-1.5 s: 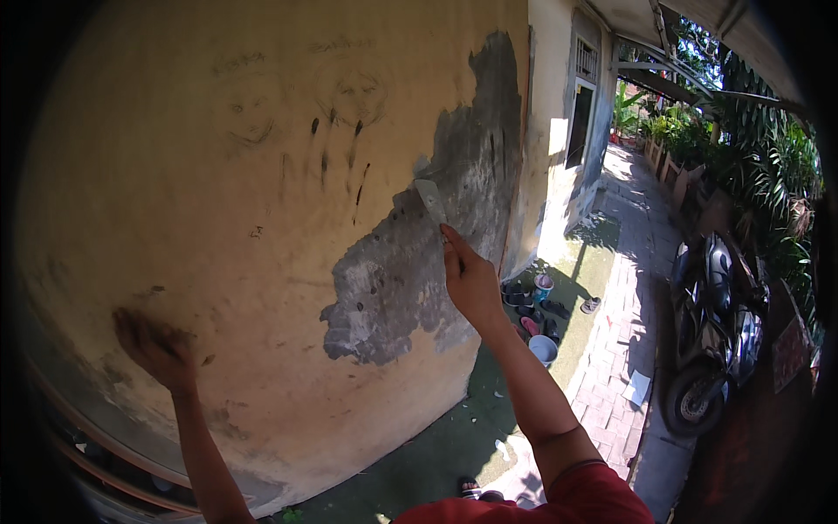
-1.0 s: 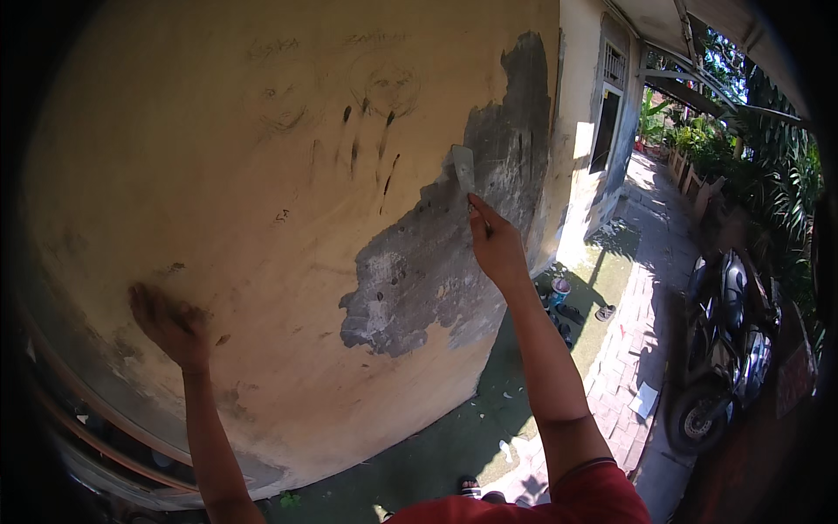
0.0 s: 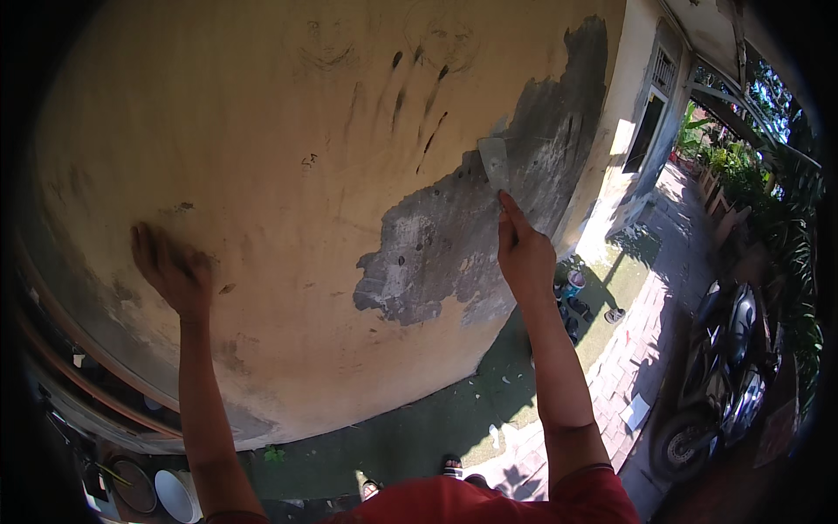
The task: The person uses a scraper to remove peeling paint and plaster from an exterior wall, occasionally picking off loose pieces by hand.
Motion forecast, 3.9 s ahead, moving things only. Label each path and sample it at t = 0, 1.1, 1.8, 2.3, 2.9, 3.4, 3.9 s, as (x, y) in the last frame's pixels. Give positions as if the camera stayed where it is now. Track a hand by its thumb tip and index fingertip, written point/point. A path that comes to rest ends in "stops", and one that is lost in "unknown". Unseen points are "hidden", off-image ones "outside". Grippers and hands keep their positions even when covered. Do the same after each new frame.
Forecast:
metal paint scraper: (499, 179) (459, 365) (400, 308) (427, 286) (398, 296) (388, 296) (450, 295)
left hand: (186, 247)/(157, 226) (179, 311)/(170, 293) outside (321, 504)/(328, 510) (326, 510)/(332, 515) (325, 510)/(330, 516) (330, 506)/(337, 513)
right hand: (504, 224)/(505, 201) (465, 383)/(471, 369) (421, 315)/(422, 305) (434, 295)/(433, 285) (421, 297)/(420, 290) (410, 302)/(412, 296) (461, 311)/(460, 297)

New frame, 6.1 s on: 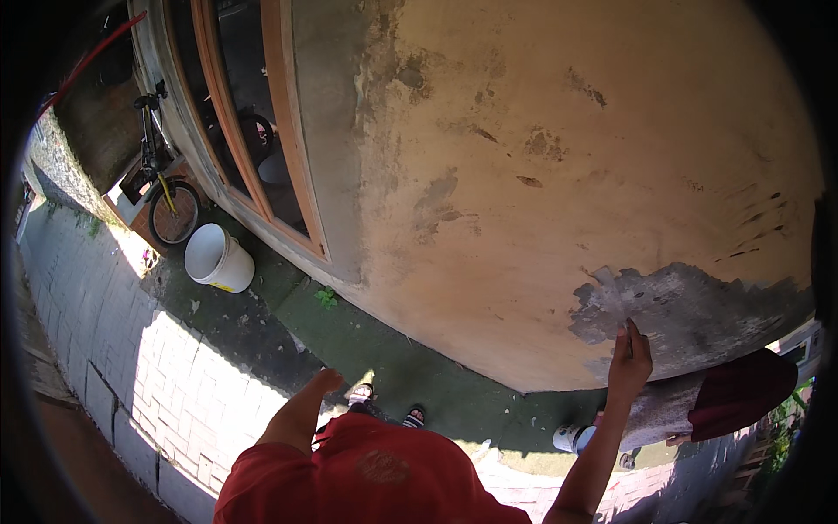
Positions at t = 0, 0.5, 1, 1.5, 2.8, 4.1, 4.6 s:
metal paint scraper: (623, 312) (606, 300) (633, 325) (587, 299) (596, 314) (579, 325) (588, 327)
left hand: (342, 379)/(335, 380) (326, 380)/(320, 383) (323, 375)/(318, 378) (324, 386)/(318, 393) (321, 396)/(315, 395) (329, 383)/(323, 387) (331, 414)/(329, 411)
right hand: (626, 333)/(634, 324) (616, 325)/(625, 315) (631, 340)/(639, 331) (607, 318)/(616, 307) (612, 336)/(618, 322) (582, 341)/(574, 333) (586, 345)/(583, 330)

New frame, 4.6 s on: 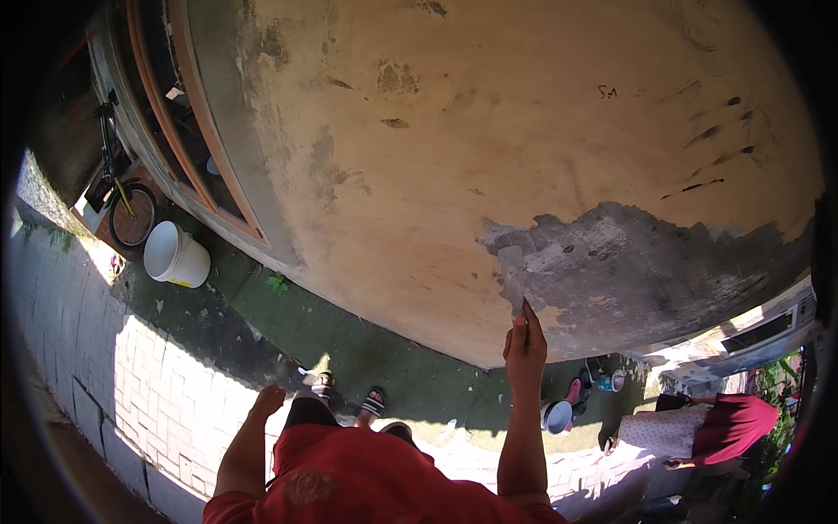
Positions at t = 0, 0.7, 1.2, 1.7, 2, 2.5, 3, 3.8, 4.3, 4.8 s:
metal paint scraper: (516, 291) (500, 279) (505, 280) (503, 277) (449, 367) (425, 317) (422, 307) (443, 333) (525, 276) (509, 270)
left hand: (283, 400)/(281, 396) (301, 428)/(298, 431) (323, 433)/(318, 431) (331, 424)/(329, 426) (318, 396)/(319, 408) (295, 398)/(291, 405) (377, 360)/(375, 362) (372, 311)/(367, 307) (416, 231)/(413, 217) (397, 323)/(398, 317)
right hand: (513, 311)/(512, 295) (507, 304)/(509, 285) (513, 311)/(511, 283) (506, 305)/(502, 281) (480, 366)/(472, 353) (428, 322)/(427, 322) (430, 313)/(428, 310) (453, 343)/(451, 336) (548, 302)/(540, 281) (527, 301)/(523, 284)

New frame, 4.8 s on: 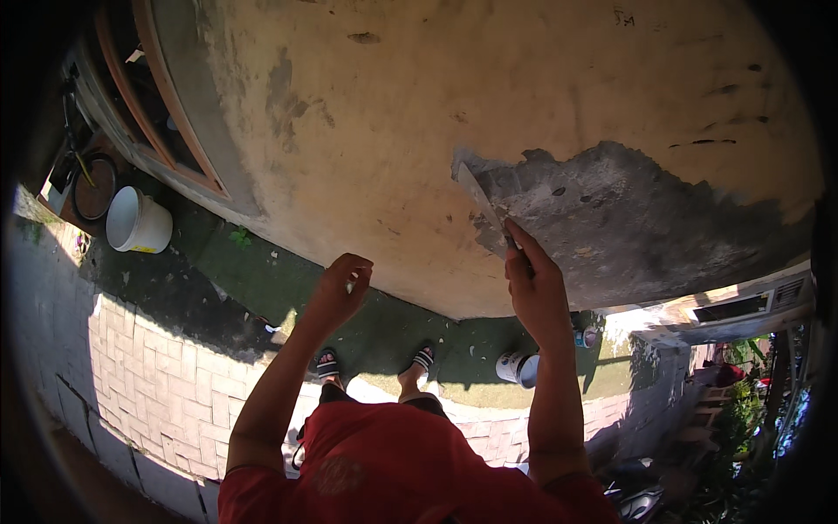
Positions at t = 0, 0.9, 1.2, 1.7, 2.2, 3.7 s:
metal paint scraper: (492, 215) (501, 238) (501, 242) (501, 221) (497, 225) (507, 285)
left hand: (364, 273)/(365, 266) (364, 326)/(361, 325) (362, 328)/(359, 329) (301, 335)/(299, 339) (264, 412)/(264, 416) (290, 400)/(292, 409)
right hand: (513, 252)/(507, 232) (503, 265)/(489, 276) (507, 266)/(491, 278) (504, 245)/(490, 262) (501, 250)/(486, 259) (515, 301)/(516, 285)

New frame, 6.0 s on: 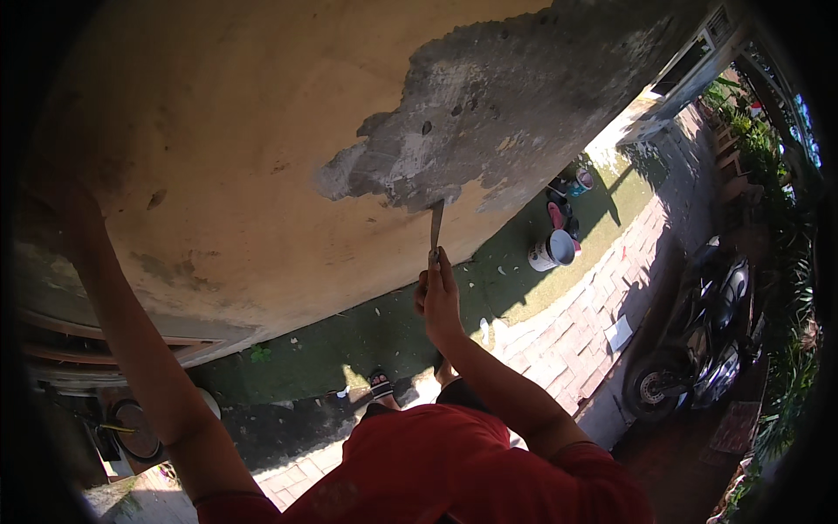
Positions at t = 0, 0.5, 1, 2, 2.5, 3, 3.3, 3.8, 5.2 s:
metal paint scraper: (435, 240) (437, 224) (420, 234) (436, 225) (424, 226) (455, 223) (457, 221) (431, 219) (447, 215)
right hand: (439, 263)/(439, 248) (419, 247)/(431, 231) (403, 264)/(418, 246) (420, 245)/(430, 231) (407, 244)/(415, 230) (434, 240)/(436, 233) (438, 242)/(445, 232) (423, 247)/(439, 232) (426, 243)/(435, 228)

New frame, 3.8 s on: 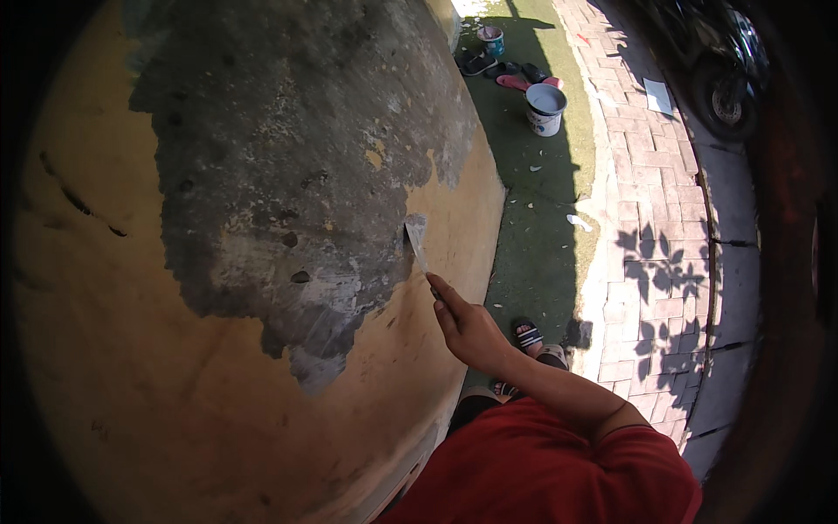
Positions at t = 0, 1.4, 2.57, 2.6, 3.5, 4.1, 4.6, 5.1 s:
metal paint scraper: (423, 263) (428, 248) (445, 224) (450, 213) (432, 265) (425, 256) (428, 215) (389, 255)
right hand: (444, 293)/(442, 261) (441, 291)/(435, 264) (453, 253)/(451, 236) (455, 242)/(453, 228) (453, 291)/(449, 264) (448, 281)/(443, 254) (443, 258)/(440, 230) (414, 287)/(408, 251)

